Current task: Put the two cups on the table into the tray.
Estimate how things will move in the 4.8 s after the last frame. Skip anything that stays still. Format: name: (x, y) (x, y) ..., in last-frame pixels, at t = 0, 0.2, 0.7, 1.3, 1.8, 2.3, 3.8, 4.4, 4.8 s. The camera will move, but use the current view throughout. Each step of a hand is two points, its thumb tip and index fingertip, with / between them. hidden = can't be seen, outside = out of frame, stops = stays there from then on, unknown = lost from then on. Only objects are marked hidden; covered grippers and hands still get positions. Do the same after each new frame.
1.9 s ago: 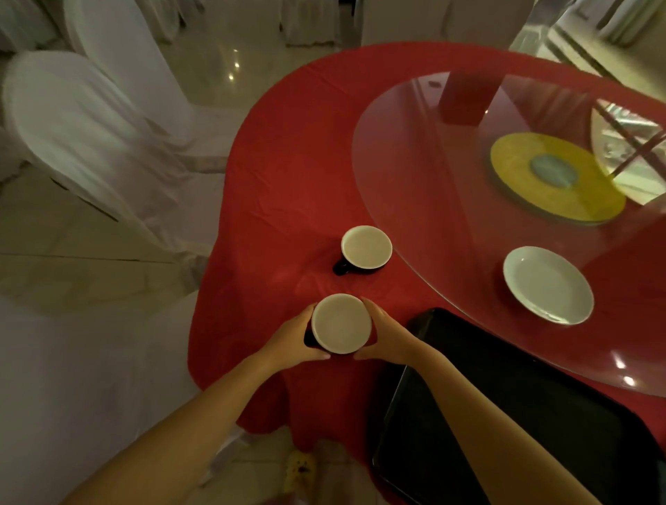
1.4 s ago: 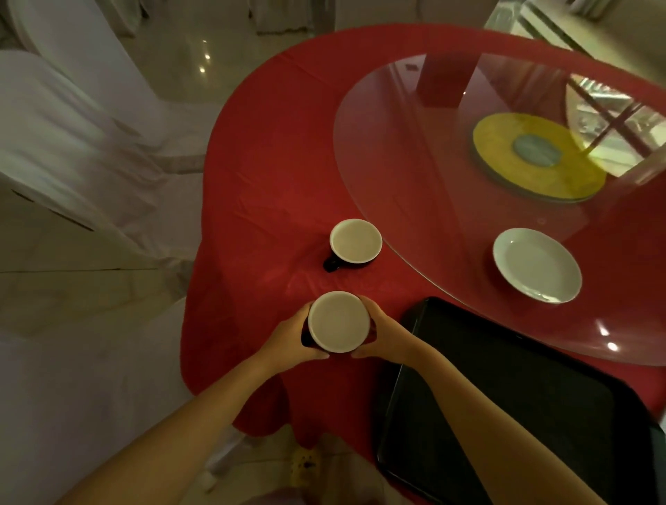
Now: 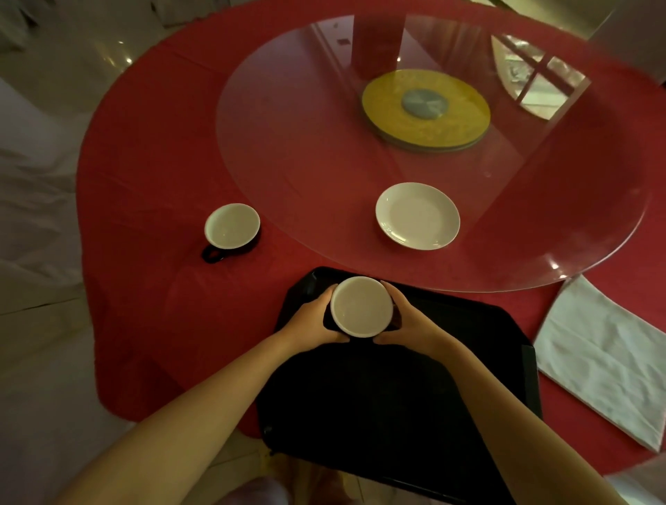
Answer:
black cup with white interior: (232, 228) (232, 228) (232, 228) (233, 227) (236, 229) (278, 224) (353, 393) stops
left hand: (353, 340)/(344, 281) (348, 335)/(331, 276) (248, 277)/(239, 277) (235, 258)/(207, 215) (238, 256)/(221, 215) (274, 254)/(263, 205) (350, 443)/(329, 363) (351, 431)/(322, 356) (356, 363)/(347, 328)
right hand: (373, 343)/(375, 281) (374, 334)/(383, 272) (300, 273)/(307, 234) (247, 255)/(264, 207) (242, 256)/(256, 214) (278, 258)/(299, 212) (351, 439)/(380, 374) (353, 440)/(383, 371) (384, 425)/(400, 357)

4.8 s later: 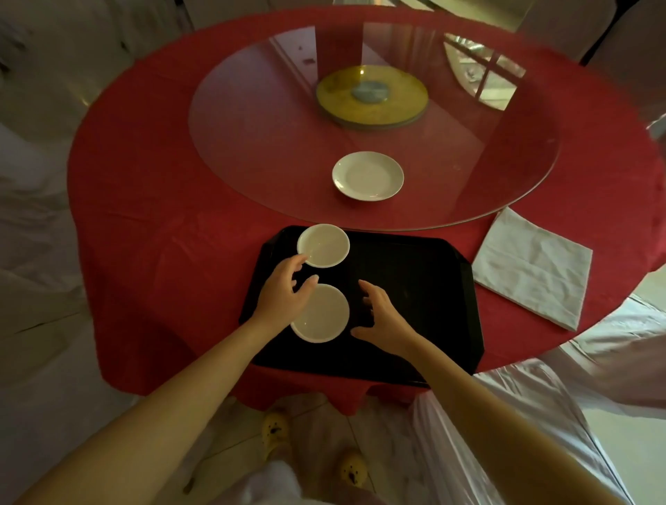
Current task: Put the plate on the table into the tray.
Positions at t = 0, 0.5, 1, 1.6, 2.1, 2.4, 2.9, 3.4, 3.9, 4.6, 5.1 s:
white plate: (367, 176) (367, 176) (369, 175) (369, 189) (369, 190) (372, 191) (391, 197) (403, 230) (403, 272) (402, 282) (403, 278)
left hand: (315, 275)/(307, 252) (345, 220)/(335, 202) (346, 175)/(339, 160) (344, 174)/(340, 160) (337, 176)/(341, 161) (341, 179)/(346, 161) (363, 190)/(361, 166) (370, 223)/(368, 195) (370, 269)/(370, 239) (364, 282)/(369, 258) (367, 280)/(367, 255)
right hand: (348, 331)/(357, 279) (395, 241)/(410, 212) (394, 188)/(409, 166) (388, 185)/(398, 165) (390, 186)/(392, 163) (396, 189)/(399, 165) (422, 200)/(425, 170) (437, 236)/(441, 200) (441, 279)/(437, 242) (433, 291)/(435, 257) (434, 285)/(435, 256)

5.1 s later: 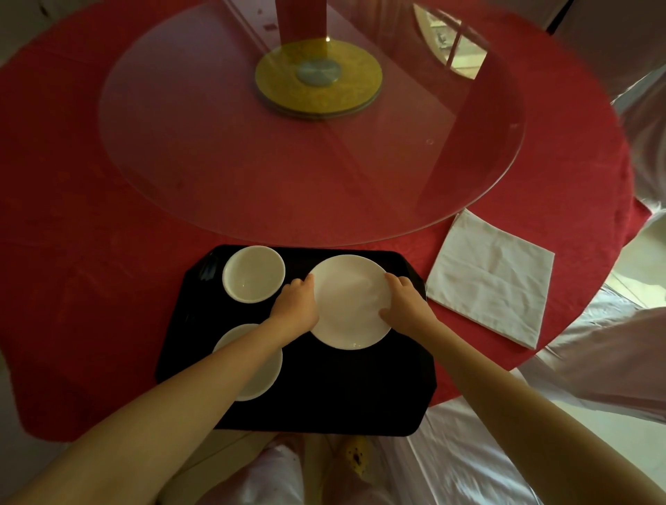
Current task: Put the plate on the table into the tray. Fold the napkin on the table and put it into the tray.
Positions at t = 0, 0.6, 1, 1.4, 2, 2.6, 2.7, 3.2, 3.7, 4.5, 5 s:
white cloth napkin: (491, 277) (491, 277) (491, 277) (491, 277) (491, 277) (491, 277) (489, 296) (493, 285) (485, 285) stops
left hand: (309, 308)/(309, 276) (384, 284)/(389, 257) (435, 303)/(447, 283) (452, 308)/(464, 293) (455, 294)/(465, 297) (446, 316)/(459, 314) (447, 313)/(455, 313) (476, 249)/(475, 249) (472, 237)/(462, 237) (483, 269)/(484, 245) (470, 263)/(466, 234)
right hand: (383, 309)/(385, 273) (432, 302)/(438, 270) (496, 337)/(504, 307) (512, 346)/(516, 324) (525, 361)/(518, 354) (525, 367)/(529, 366) (530, 362)/(537, 362) (567, 287)/(565, 295) (558, 279)/(555, 286) (489, 276)/(498, 254) (534, 295)/(554, 276)

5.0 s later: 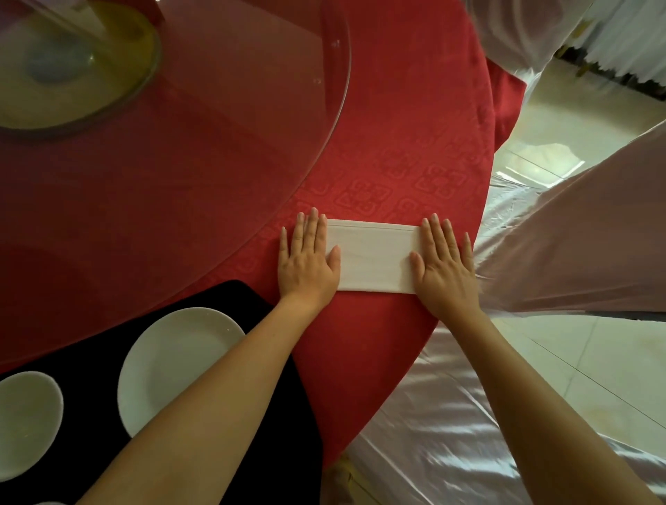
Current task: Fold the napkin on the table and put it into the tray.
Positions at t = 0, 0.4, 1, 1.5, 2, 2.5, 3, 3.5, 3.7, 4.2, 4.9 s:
white cloth napkin: (373, 256) (377, 260) (373, 263) (374, 264) (387, 256) (446, 167) (402, 302) (389, 350) (389, 335) (395, 290) (387, 285)
left hand: (334, 247)/(316, 213) (337, 245)/(318, 211) (378, 269)/(365, 232) (378, 267)/(367, 229) (415, 188)/(421, 180) (416, 95)/(422, 76) (358, 309)/(367, 296) (359, 400)/(364, 388) (363, 371)/(363, 362) (369, 245)/(368, 250) (357, 250)/(348, 238)
right hand: (416, 253)/(430, 220) (414, 251)/(431, 219) (419, 254)/(428, 221) (430, 249)/(442, 246) (421, 219)/(423, 213) (499, 118)/(504, 105) (430, 315)/(430, 307) (417, 402)/(415, 395) (420, 370)/(420, 368) (430, 257)/(427, 277) (420, 254)/(427, 255)

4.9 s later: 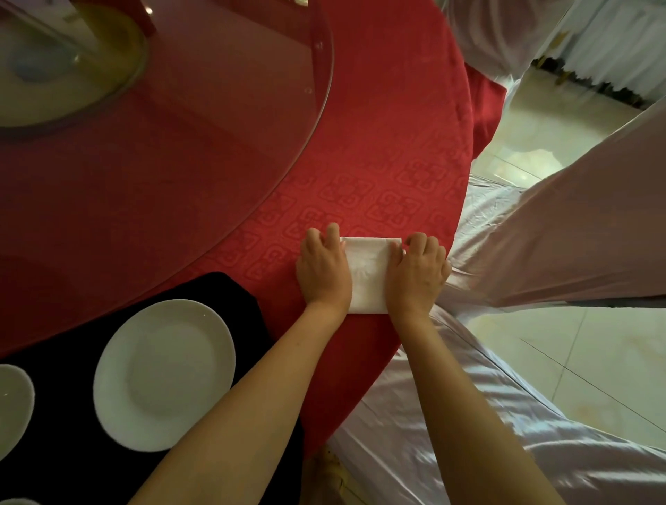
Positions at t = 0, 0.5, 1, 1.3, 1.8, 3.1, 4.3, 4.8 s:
white cloth napkin: (369, 275) (373, 276) (372, 276) (369, 276) (376, 321) (368, 331) (367, 329) (363, 298)
left hand: (339, 242)/(331, 231) (317, 238)/(320, 215) (363, 270)/(356, 231) (341, 248)/(344, 220) (338, 278)/(346, 265) (381, 307)/(399, 276) (365, 282)/(367, 246) (331, 324)/(350, 308)
right hand: (401, 245)/(409, 246) (473, 252)/(473, 236) (377, 287)/(388, 251) (404, 257)/(410, 237) (413, 369)/(413, 366) (390, 393)/(390, 386) (393, 393)/(385, 374) (385, 289)/(388, 286)

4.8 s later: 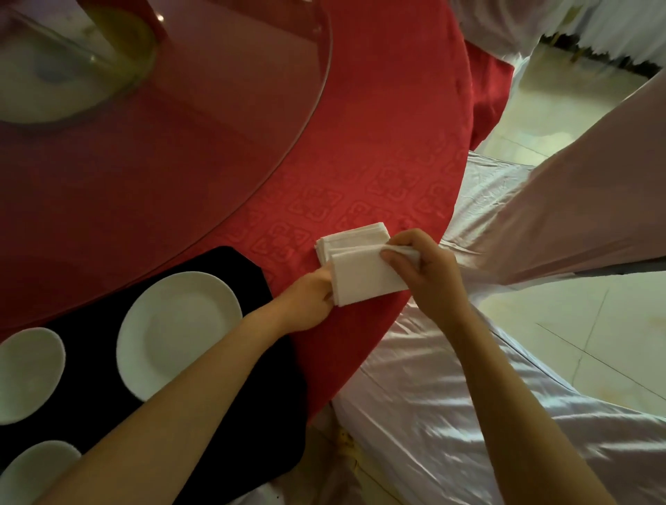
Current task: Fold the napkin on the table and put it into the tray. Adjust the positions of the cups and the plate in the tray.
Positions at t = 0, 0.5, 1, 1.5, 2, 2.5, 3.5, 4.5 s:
white cloth napkin: (363, 266) (355, 271) (361, 267) (359, 269) (365, 266) (357, 268) (224, 380) (219, 434)
left hand: (334, 292)/(353, 278) (325, 266)/(323, 267) (333, 246)/(323, 244) (350, 260)/(338, 228) (336, 245)/(335, 219) (361, 244)/(352, 248) (176, 405)/(171, 369) (174, 436)/(134, 401)
right hand: (383, 254)/(385, 250) (363, 230)/(368, 226) (388, 229)/(395, 232) (358, 259)/(362, 224) (414, 242)/(421, 217) (377, 291)/(369, 304) (243, 375)/(247, 358) (239, 372)/(247, 345)

